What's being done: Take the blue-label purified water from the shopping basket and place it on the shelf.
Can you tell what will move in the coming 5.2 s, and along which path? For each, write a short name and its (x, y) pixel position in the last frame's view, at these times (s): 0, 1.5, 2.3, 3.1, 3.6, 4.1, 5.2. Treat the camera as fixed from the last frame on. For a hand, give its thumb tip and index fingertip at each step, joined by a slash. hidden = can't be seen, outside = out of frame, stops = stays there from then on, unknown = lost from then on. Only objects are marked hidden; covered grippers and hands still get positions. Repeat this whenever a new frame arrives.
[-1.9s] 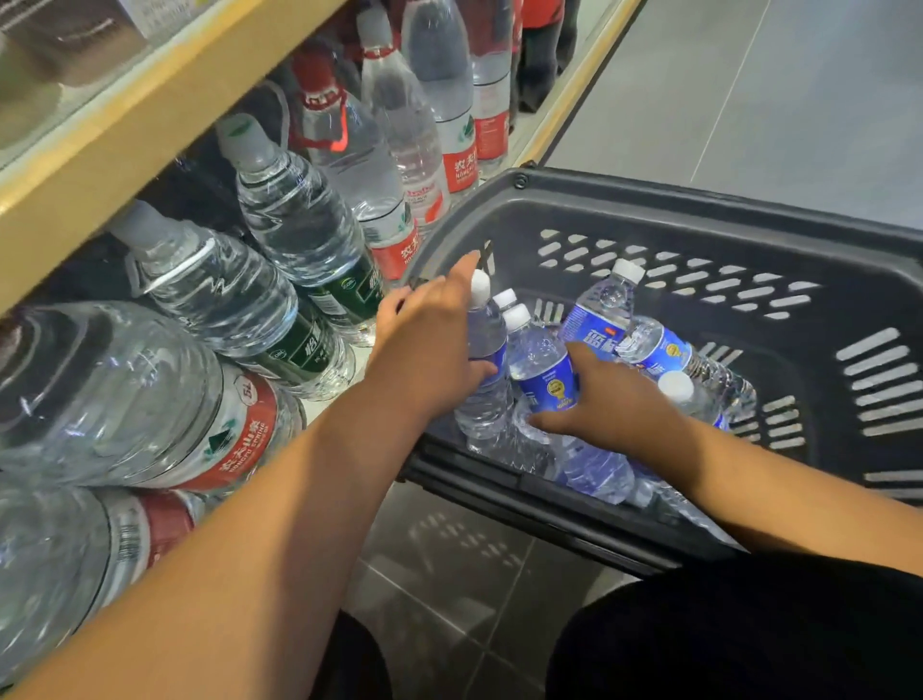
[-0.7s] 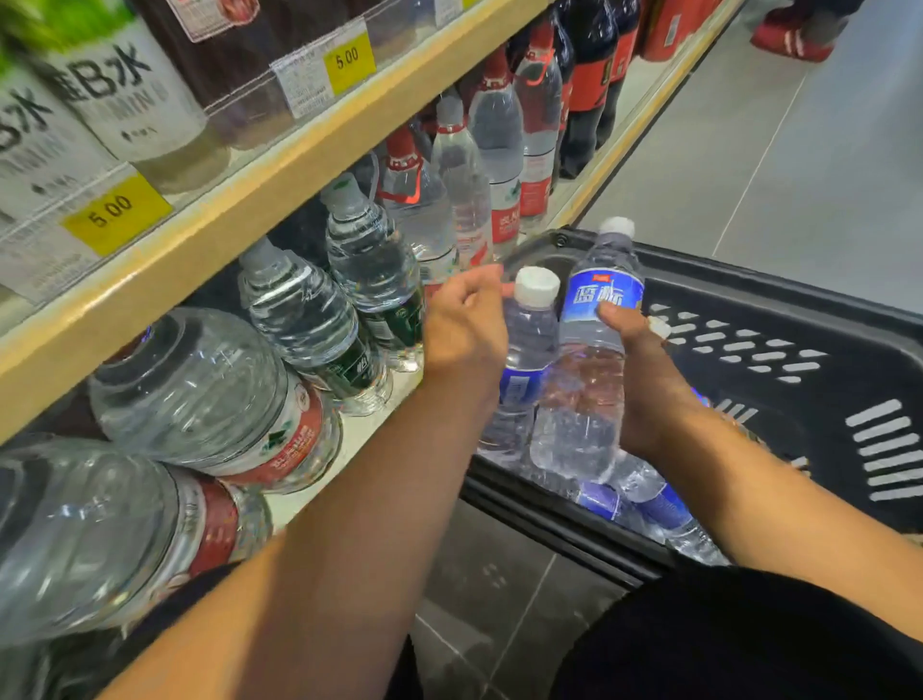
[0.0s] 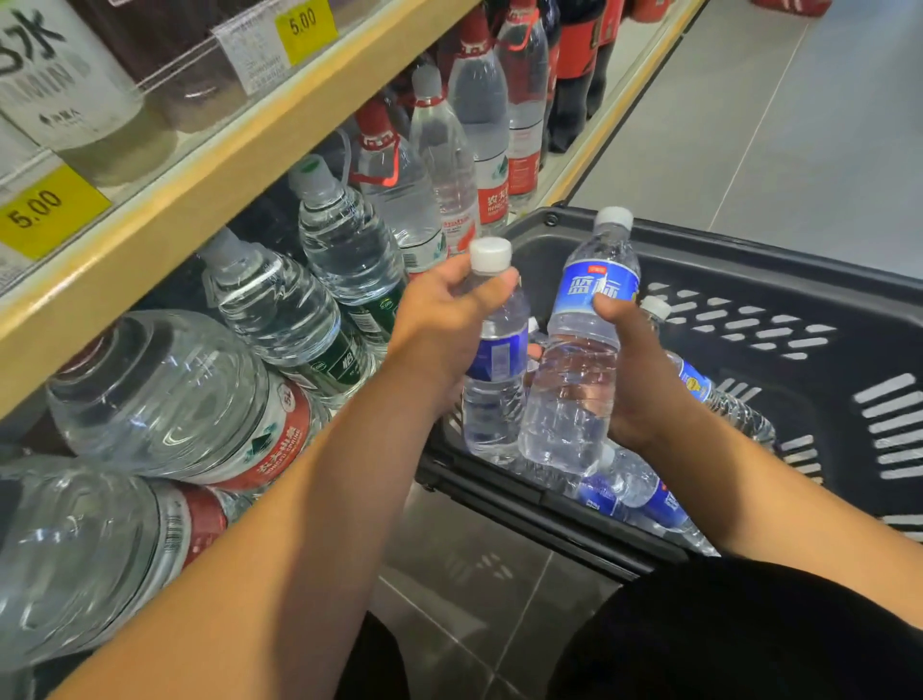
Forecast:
blue-label water bottle: (495, 358) (221, 336) hidden hidden hidden hidden hidden
blue-label water bottle: (580, 346) (442, 336) hidden hidden hidden outside outside
left hand: (514, 269)/(509, 254) (265, 285)/(303, 228) unknown
right hand: (582, 308)/(542, 326) (412, 244)/(396, 246) unknown

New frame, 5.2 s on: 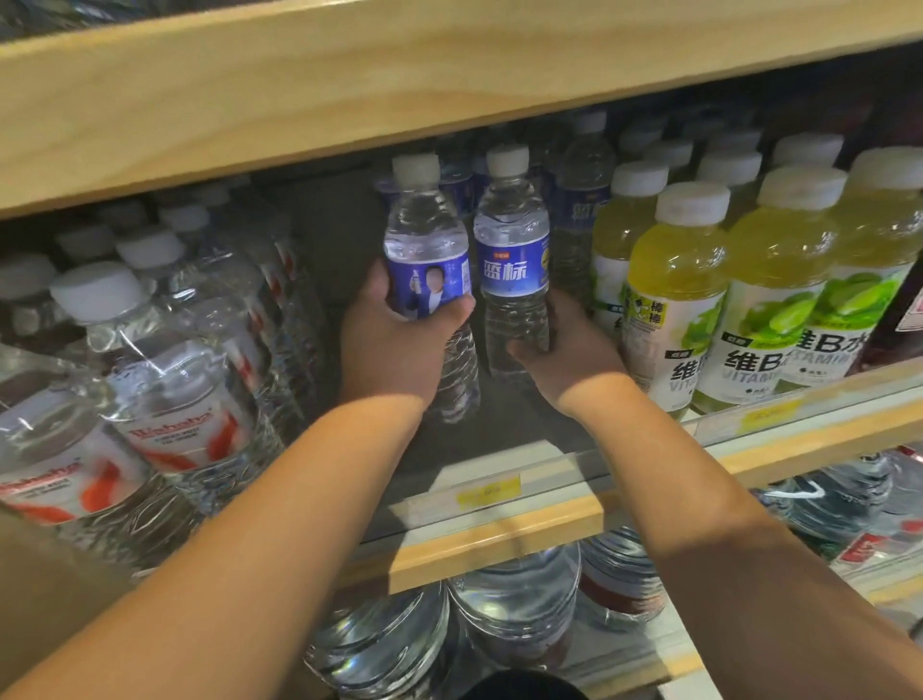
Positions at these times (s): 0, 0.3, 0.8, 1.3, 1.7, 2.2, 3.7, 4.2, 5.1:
blue-label water bottle: (433, 296) (437, 296) (439, 279) (441, 260) (444, 249) stops
blue-label water bottle: (513, 264) (513, 264) (514, 261) (506, 249) stops
left hand: (469, 298)/(433, 251) (475, 303)/(435, 255) (475, 344)/(448, 324) (470, 322)/(431, 297) (467, 305)/(429, 273) (460, 344)/(446, 316) outside outside outside
right hand: (512, 334)/(528, 286) (513, 336)/(526, 281) (520, 333)/(528, 290) (511, 337)/(540, 267) (528, 317)/(537, 249) (518, 353)/(530, 307) outside outside outside

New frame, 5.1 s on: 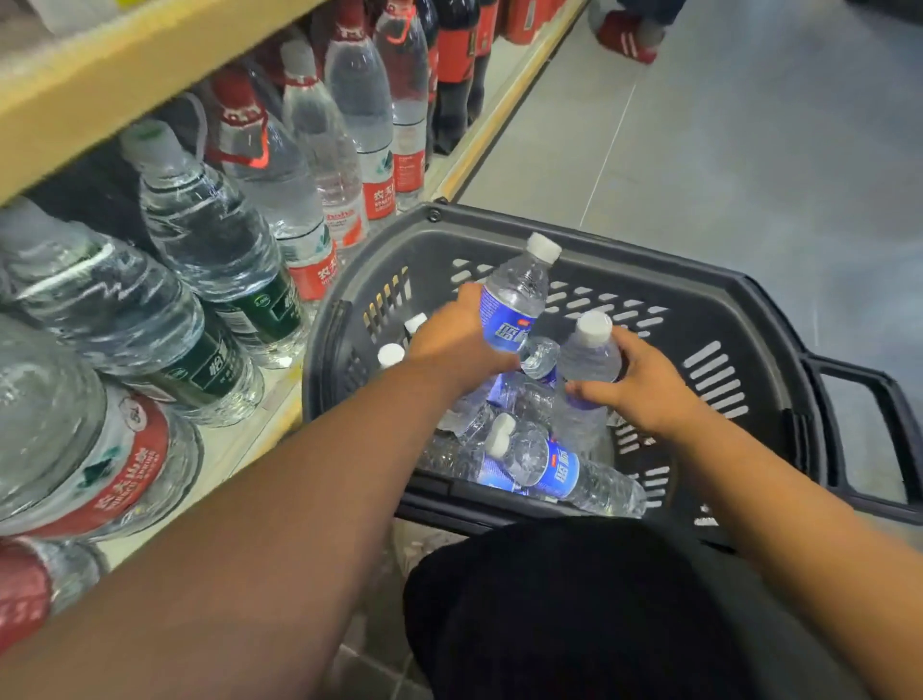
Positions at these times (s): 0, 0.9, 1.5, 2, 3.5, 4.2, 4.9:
blue-label water bottle: (583, 393) (54, 235) hidden hidden hidden hidden hidden
left hand: (519, 356)/(485, 300) outside unknown

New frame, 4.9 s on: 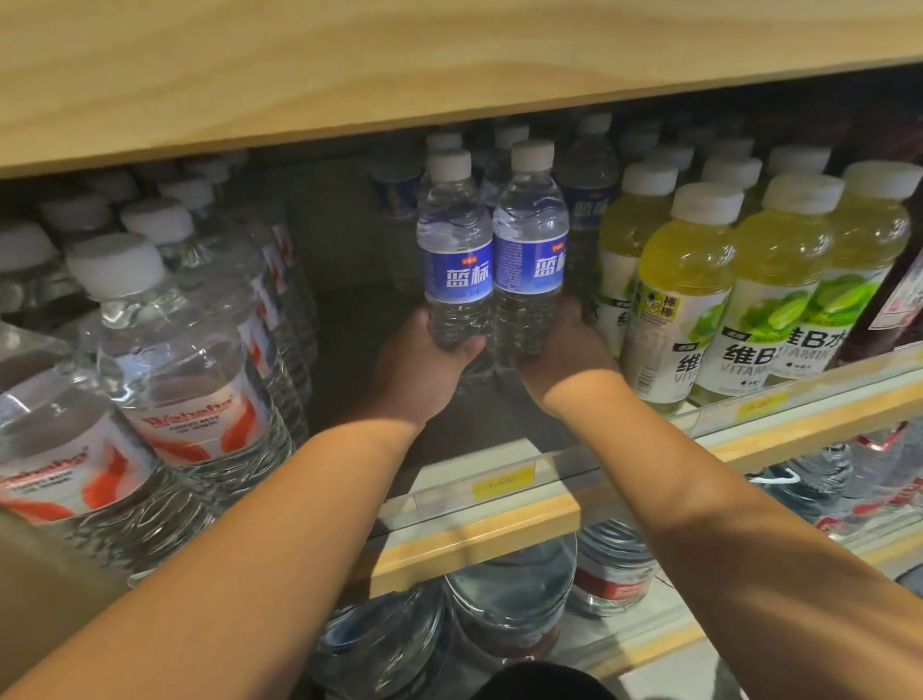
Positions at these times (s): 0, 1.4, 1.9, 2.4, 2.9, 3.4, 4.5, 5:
blue-label water bottle: (459, 270) (467, 252) stops
blue-label water bottle: (528, 260) (529, 239) stops
left hand: (484, 335)/(457, 312) (497, 355)/(465, 297) (762, 533)/(739, 408) outside outside outside outside outside
right hand: (508, 338)/(551, 300) (537, 382)/(563, 373) outside outside outside outside outside outside

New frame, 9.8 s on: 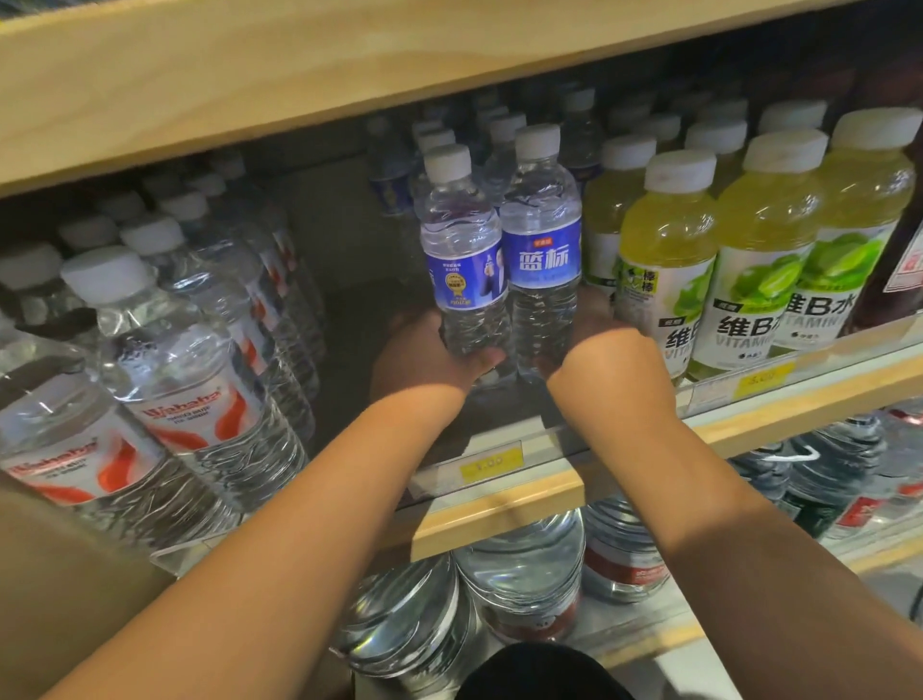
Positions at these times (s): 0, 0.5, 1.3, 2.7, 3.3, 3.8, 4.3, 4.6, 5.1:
blue-label water bottle: (469, 274) (468, 262) (471, 254) hidden hidden hidden hidden hidden hidden
left hand: (502, 344)/(463, 319) (500, 334)/(473, 312) (494, 336)/(462, 283) outside outside outside outside outside outside
right hand: (544, 350)/(579, 297) (547, 343)/(576, 292) (550, 357)/(566, 299) outside outside outside outside outside outside

